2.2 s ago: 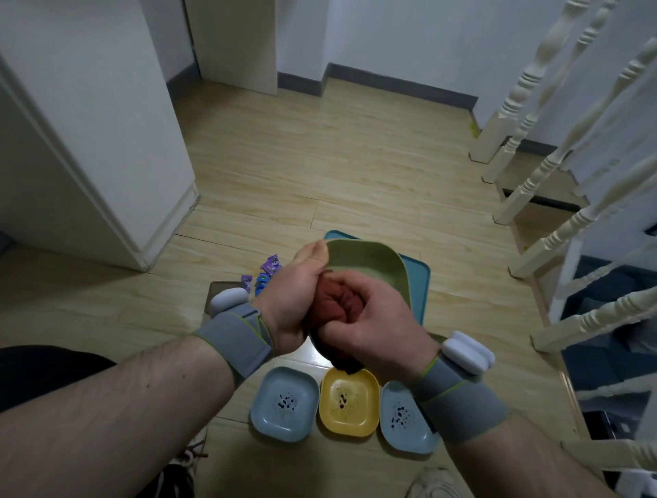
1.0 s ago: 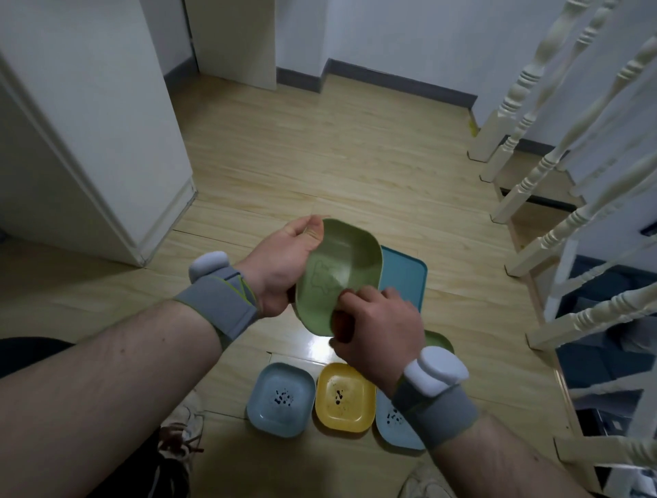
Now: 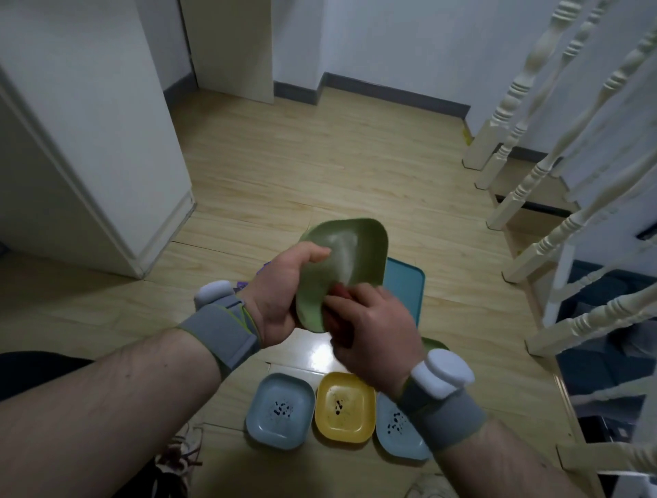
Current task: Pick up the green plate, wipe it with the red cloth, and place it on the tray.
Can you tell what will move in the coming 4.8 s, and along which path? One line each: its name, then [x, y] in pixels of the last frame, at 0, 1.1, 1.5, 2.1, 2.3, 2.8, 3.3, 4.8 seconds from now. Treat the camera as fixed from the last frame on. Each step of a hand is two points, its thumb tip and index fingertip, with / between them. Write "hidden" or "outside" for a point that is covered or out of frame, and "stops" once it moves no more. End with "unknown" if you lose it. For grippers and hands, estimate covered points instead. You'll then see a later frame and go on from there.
green square plate: [341, 272] [342, 270] [338, 275] [357, 279] [345, 283] [354, 294] [355, 295] [334, 258]
red cloth: [338, 312] [330, 314] [329, 318] [330, 300] [325, 322] [337, 300] [367, 310] [366, 316]
left hand: [332, 255]/[350, 271] [333, 254]/[355, 266] [321, 239]/[353, 265] [327, 236]/[360, 278] [309, 233]/[358, 274] [330, 244]/[371, 279] [333, 245]/[373, 277] [357, 285]/[347, 271]
right hand: [336, 340]/[329, 305] [333, 330]/[317, 306] [325, 336]/[309, 308] [320, 316]/[315, 267] [325, 336]/[307, 315] [331, 309]/[322, 275] [369, 315]/[366, 319] [356, 321]/[361, 293]

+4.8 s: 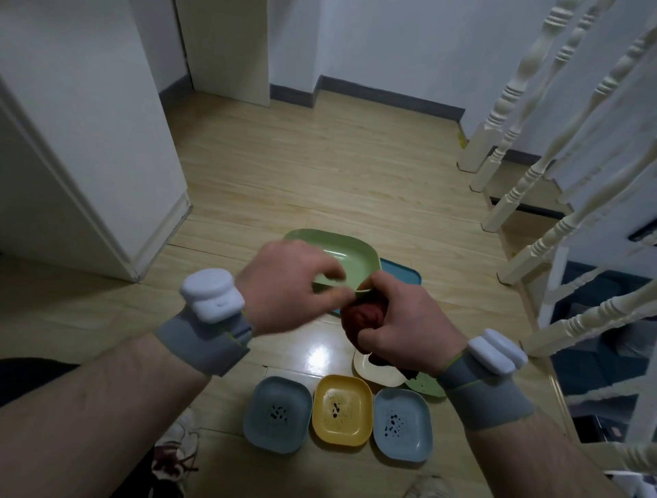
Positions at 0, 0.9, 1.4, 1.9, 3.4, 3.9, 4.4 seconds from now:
green square plate: [332, 262] [336, 309] [328, 315] [321, 263] [324, 274] [334, 320] [337, 328]
red cloth: [363, 319] [377, 278] [342, 283] [330, 284] [324, 292] [352, 282] [377, 296]
left hand: [355, 288]/[344, 275] [333, 282]/[344, 298] [341, 293]/[359, 286] [292, 247]/[320, 251] [299, 260]/[325, 263] [332, 284]/[353, 282] [340, 299]/[353, 308]
right hand: [353, 325]/[358, 297] [370, 284]/[362, 245] [338, 306]/[324, 262] [332, 314]/[316, 280] [328, 325]/[310, 288] [343, 307]/[333, 266] [364, 290]/[360, 255]

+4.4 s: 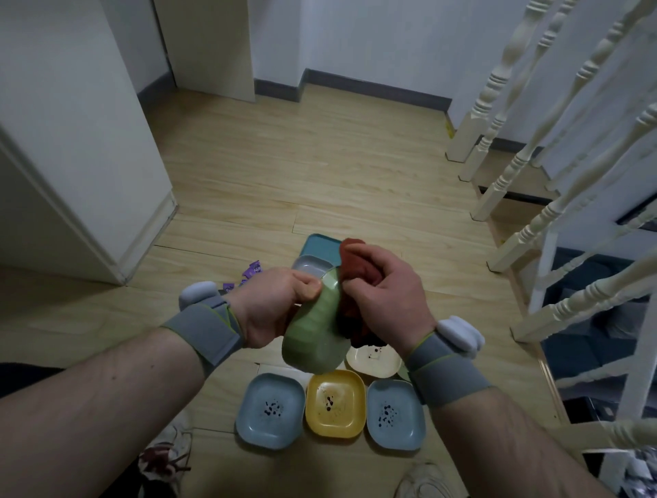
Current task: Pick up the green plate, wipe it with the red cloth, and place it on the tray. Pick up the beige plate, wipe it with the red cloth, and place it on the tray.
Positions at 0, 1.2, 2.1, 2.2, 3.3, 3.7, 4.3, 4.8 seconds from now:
green square plate: [319, 321] [321, 250] [322, 278] [321, 272] [310, 258] [315, 269] stops
red cloth: [358, 287] [373, 286] [320, 284] [330, 281] [363, 299] [364, 310] [372, 306] [394, 314]
left hand: [322, 291]/[334, 300] [279, 234]/[306, 235] [299, 257]/[322, 262] [293, 248]/[315, 254] [306, 279]/[311, 280] [302, 288]/[304, 289] [339, 318]/[338, 316] [350, 336]/[350, 336]
right hand: [345, 282]/[340, 247] [370, 262]/[387, 242] [319, 310]/[304, 272] [330, 305]/[317, 264] [357, 287]/[359, 274] [359, 299]/[362, 288] [368, 296]/[370, 287] [391, 302]/[392, 293]

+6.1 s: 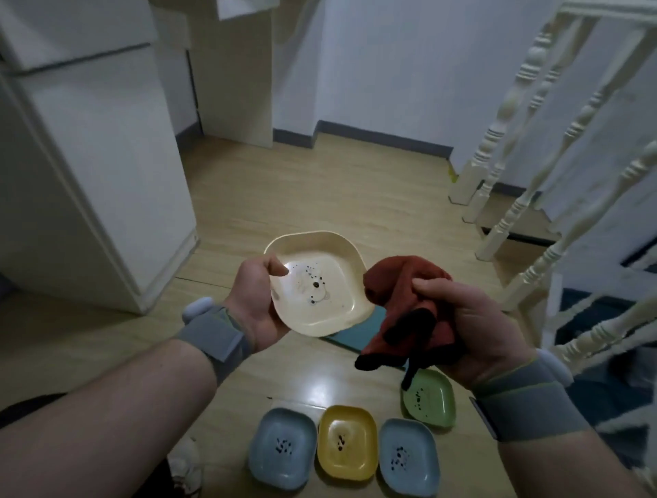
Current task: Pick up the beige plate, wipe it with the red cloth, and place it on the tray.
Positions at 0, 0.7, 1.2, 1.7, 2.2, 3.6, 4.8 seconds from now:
red cloth: [407, 311] [393, 298] [385, 309] [347, 322] [334, 347] [356, 330] [394, 310]
beige square plate: [318, 283] [334, 286] [348, 310] [354, 304] [347, 300] [354, 290] [351, 288]
left hand: [289, 275]/[321, 265] [318, 276]/[347, 268] [341, 274]/[367, 288] [330, 262]/[371, 296] [329, 255]/[348, 267] [313, 247]/[363, 266] [312, 245]/[364, 260]
right hand: [406, 290]/[379, 281] [393, 280]/[387, 260] [377, 289]/[388, 269] [340, 322]/[324, 289] [330, 351]/[318, 332] [359, 331]/[336, 322] [394, 301]/[373, 275]

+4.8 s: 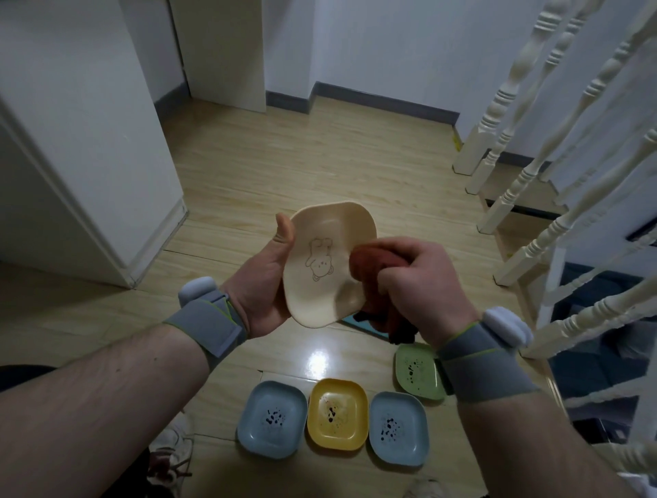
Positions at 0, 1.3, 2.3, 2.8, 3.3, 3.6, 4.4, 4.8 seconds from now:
red cloth: [380, 287] [323, 283] [309, 332] [323, 320] [307, 329] [323, 319] [336, 312] [327, 318]
beige square plate: [328, 263] [339, 268] [330, 285] [329, 278] [325, 273] [327, 275] [322, 271] [318, 251]
left hand: [287, 213]/[348, 231] [299, 226]/[358, 260] [325, 250]/[342, 269] [328, 246]/[334, 245] [320, 239]/[332, 240] [322, 237]/[334, 242] [310, 228]/[333, 256] [323, 237]/[333, 245]
right hand: [380, 277]/[357, 248] [308, 291]/[311, 238] [307, 341]/[284, 316] [324, 330]/[299, 310] [309, 338]/[288, 315] [318, 339]/[302, 311] [335, 340]/[321, 310] [316, 321]/[310, 302]

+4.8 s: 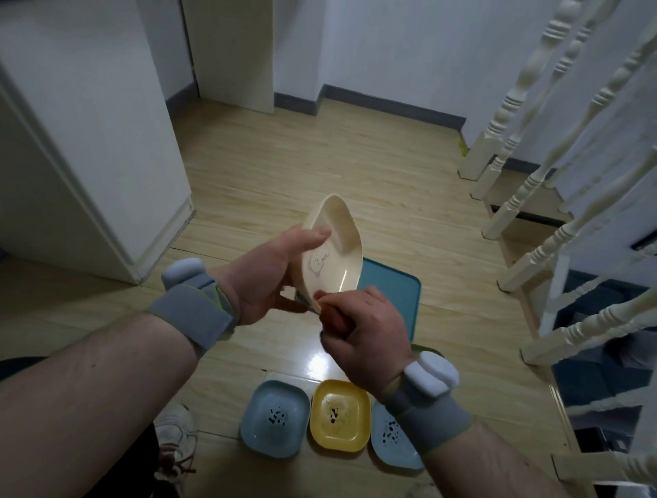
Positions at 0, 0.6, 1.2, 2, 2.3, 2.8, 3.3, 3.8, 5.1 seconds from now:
red cloth: [336, 319] [316, 314] [335, 300] [335, 305] [340, 308] [327, 298] [311, 314] [358, 283] [367, 315]
beige square plate: [328, 254] [329, 245] [329, 253] [328, 258] [325, 252] [325, 249] [326, 255] [339, 290] [334, 289]
left hand: [335, 240]/[342, 247] [328, 258]/[332, 249] [320, 259]/[346, 245] [319, 260]/[347, 256] [327, 237]/[351, 256] [321, 259]/[351, 248] [311, 259]/[349, 246] [339, 274]/[371, 282] [310, 233]/[353, 265]
right hand: [325, 322]/[318, 303] [305, 330]/[293, 288] [334, 325]/[314, 287] [328, 330]/[318, 295] [326, 320]/[322, 303] [320, 324]/[306, 284] [309, 341]/[290, 295] [342, 293]/[340, 242] [365, 309]/[342, 283]

